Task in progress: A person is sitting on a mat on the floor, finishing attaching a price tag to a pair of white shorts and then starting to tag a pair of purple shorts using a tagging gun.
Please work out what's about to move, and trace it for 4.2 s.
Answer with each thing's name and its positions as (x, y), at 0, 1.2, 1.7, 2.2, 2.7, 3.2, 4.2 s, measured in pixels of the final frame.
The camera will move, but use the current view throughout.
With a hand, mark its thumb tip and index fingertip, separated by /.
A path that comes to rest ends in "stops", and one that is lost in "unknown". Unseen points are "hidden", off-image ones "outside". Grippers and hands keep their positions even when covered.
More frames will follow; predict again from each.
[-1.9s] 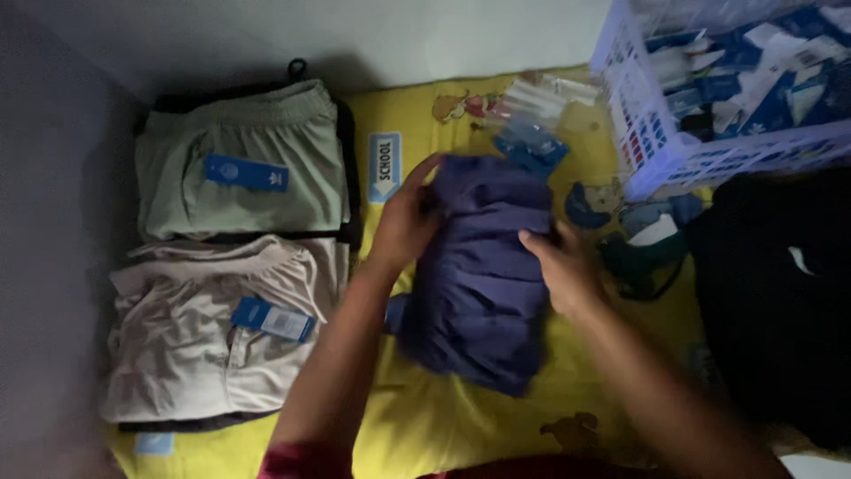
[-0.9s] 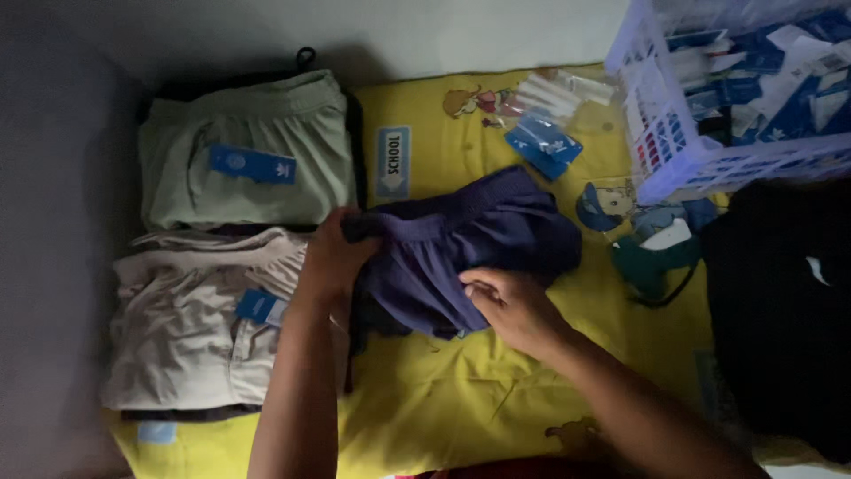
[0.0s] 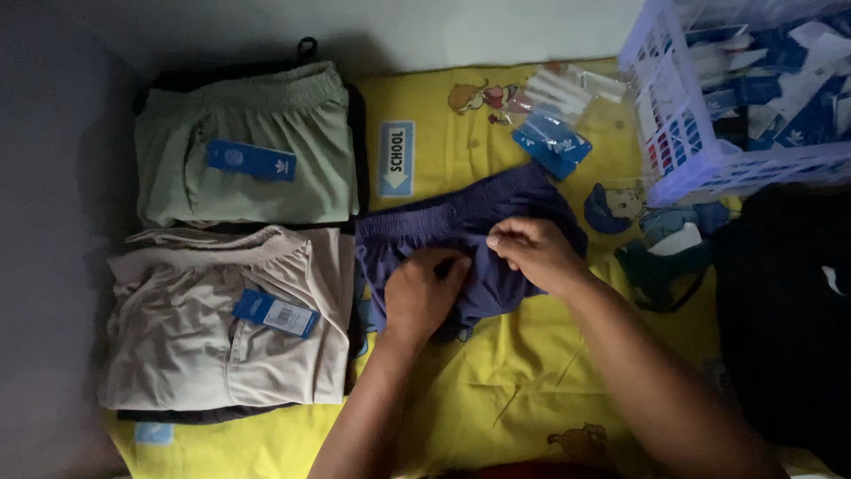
blue logo hang tag: (556, 142) (557, 148) (527, 214) (508, 255) (503, 250) stops
green tagging gun: (661, 258) (661, 258) (661, 258) (661, 258) (661, 258) (655, 264) (534, 285)
right hand: (497, 249)/(491, 244) (577, 161)/(587, 157) (558, 239)/(557, 204) (526, 260)/(526, 241) (515, 254)/(514, 239) (697, 300)/(654, 252) (536, 298)/(518, 264)

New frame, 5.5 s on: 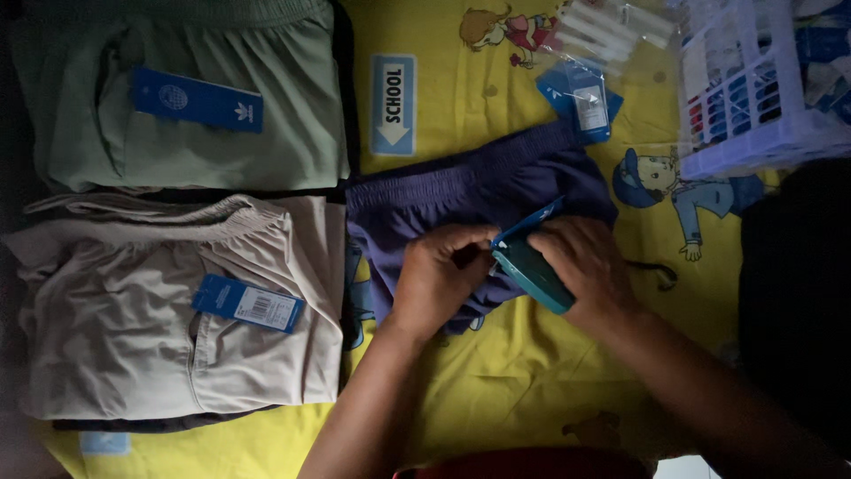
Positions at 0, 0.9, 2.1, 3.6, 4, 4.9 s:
purple shorts: (476, 217) (480, 217) (475, 219) (468, 222) (471, 220) (241, 228)
blue logo hang tag: (527, 224) (538, 226) (545, 222) (520, 224) (517, 235) (273, 279)
green tagging gun: (535, 273) (543, 274) (653, 256) (661, 258) stops
left hand: (491, 260)/(499, 237) (484, 283)/(513, 241) (476, 305)/(435, 237) (430, 277)/(388, 237) (411, 281)/(380, 226) (100, 309)/(16, 232)
right hand: (531, 278)/(524, 243) (526, 274)/(542, 254) (667, 291)/(678, 218) (529, 224)/(553, 210) (531, 242)/(560, 212) (305, 283)/(328, 231)

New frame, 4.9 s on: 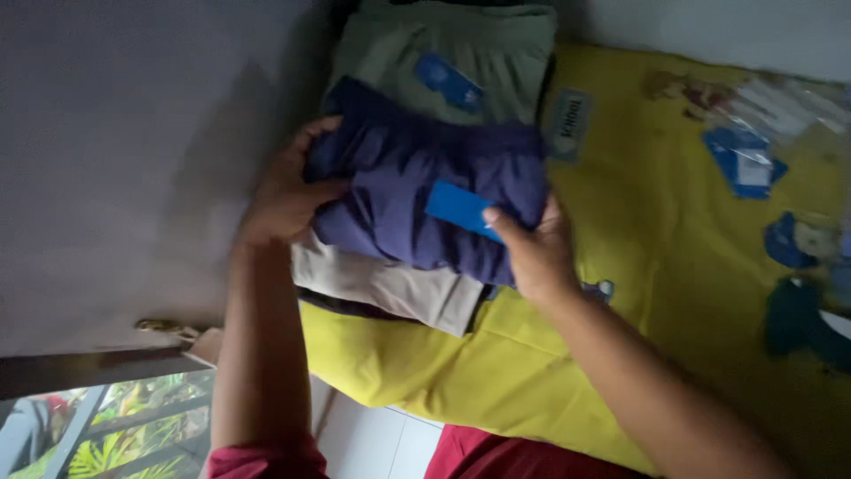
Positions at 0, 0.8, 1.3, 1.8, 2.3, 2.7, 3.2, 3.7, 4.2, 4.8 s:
purple shorts: (428, 184) (341, 207) (349, 207) (373, 211) stops
blue logo hang tag: (465, 212) (365, 228) (369, 233) (371, 227) stops
black shorts: outside outside outside outside outside outside outside outside (826, 417) (634, 327)
left hand: (358, 190)/(337, 125) (361, 228)/(328, 170) (374, 242)/(329, 175) (408, 262)/(361, 192) (567, 326)/(564, 270) (646, 363)/(664, 296) (692, 336)/(698, 299) (807, 416)/(798, 400) (733, 381)/(761, 391) (586, 284)/(633, 293)
right hand: (490, 220)/(516, 190) (359, 263)/(361, 199) (359, 273)/(367, 200) (419, 296)/(417, 221) (584, 325)/(598, 277) (699, 360)/(705, 337) outside outside outside (682, 276)/(632, 285)

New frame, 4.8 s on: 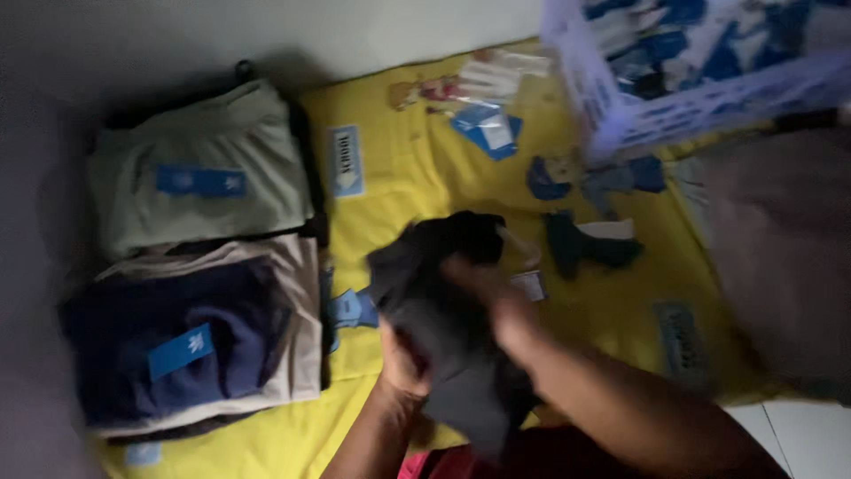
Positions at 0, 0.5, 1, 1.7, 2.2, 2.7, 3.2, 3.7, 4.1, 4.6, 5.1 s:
black shorts: (452, 319) (440, 275) (451, 266) (501, 235) (469, 290) (464, 289) (473, 291) (453, 220) (452, 197) (456, 238) (452, 250)
left hand: (399, 302)/(456, 283) (356, 290)/(296, 243) (385, 357)/(392, 287) (426, 267)/(366, 213) (277, 289)/(287, 278) (296, 294)/(301, 269) (405, 258)/(393, 260) (315, 203)/(281, 156) (337, 298)/(302, 218) (330, 315)/(318, 271) (317, 327)/(286, 298)
right hand: (422, 279)/(422, 291) (517, 209)/(543, 173) (530, 295)/(489, 279) (494, 326)/(491, 300) (441, 446)/(431, 436) (502, 389)/(508, 381) (497, 343)/(521, 333) (564, 204)/(582, 177) (552, 261)/(581, 221) (548, 284)/(571, 244) (571, 279)/(585, 253)

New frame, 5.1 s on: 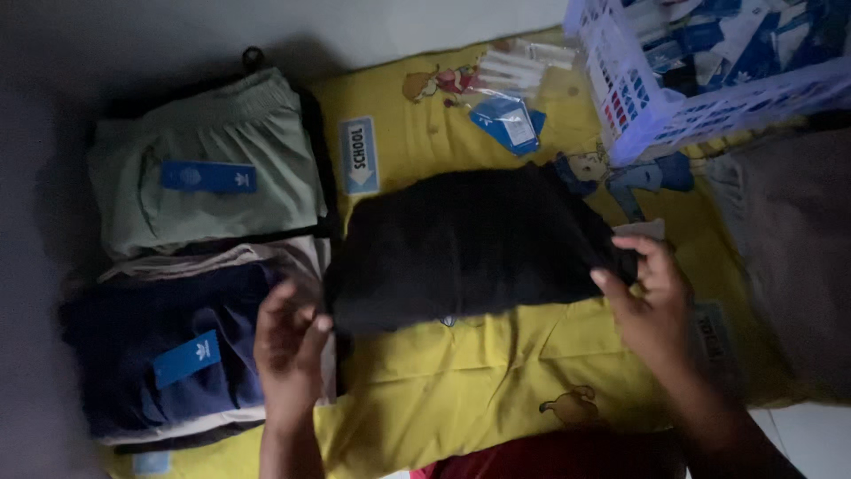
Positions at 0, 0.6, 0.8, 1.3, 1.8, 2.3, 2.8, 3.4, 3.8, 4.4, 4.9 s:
black shorts: (472, 247) (471, 263) (470, 263) (466, 261) (463, 266) (454, 265) (455, 214) (451, 210) (476, 248) (483, 249) (471, 242)
left hand: (332, 327)/(300, 296) (393, 313)/(396, 280) (466, 311)/(433, 243) (463, 317)/(422, 245) (510, 358)/(508, 301) (522, 291)/(523, 246) (381, 226)/(440, 199) (334, 241)/(368, 215) (382, 302)/(354, 275) (402, 218)/(376, 202) (440, 227)/(418, 188)
right hand: (600, 280)/(616, 253) (555, 309)/(550, 286) (488, 291)/(491, 241) (502, 292)/(512, 225) (554, 327)/(551, 263) (570, 271)/(567, 238) (552, 259)/(549, 236) (532, 205)/(539, 180) (570, 221)/(593, 191) (551, 183)/(563, 159) (500, 200)/(508, 163)

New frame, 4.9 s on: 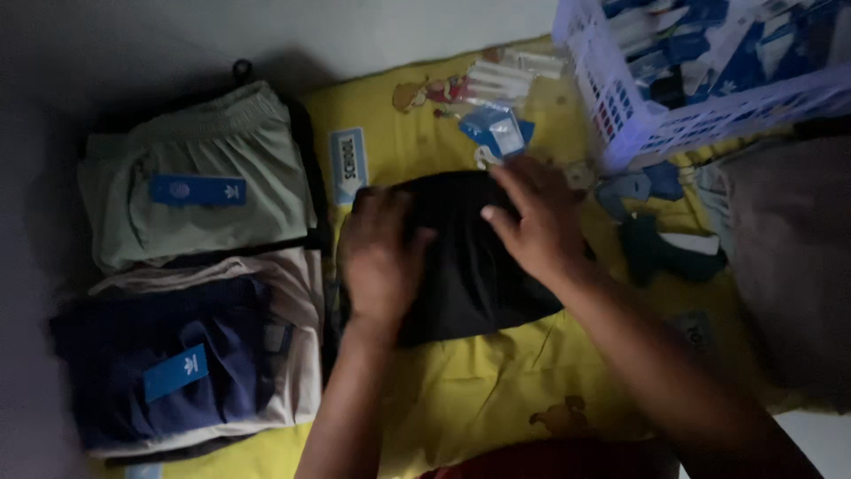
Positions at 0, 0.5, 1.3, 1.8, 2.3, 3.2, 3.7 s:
blue hang tag with barcode: (505, 134) (505, 134) (505, 134) (505, 134) (505, 134) (505, 135) (525, 144)
left hand: (428, 241)/(405, 202) (455, 269)/(424, 226) (498, 274)/(485, 265) (480, 261)/(479, 256) (494, 259)/(483, 265) (485, 261)/(483, 264) (487, 262)/(484, 257)
right hand: (486, 214)/(493, 177) (480, 246)/(493, 208) (514, 259)/(515, 248) (515, 260)/(515, 250) (513, 260)/(515, 247) (502, 155)/(532, 156) (545, 153)/(552, 150)

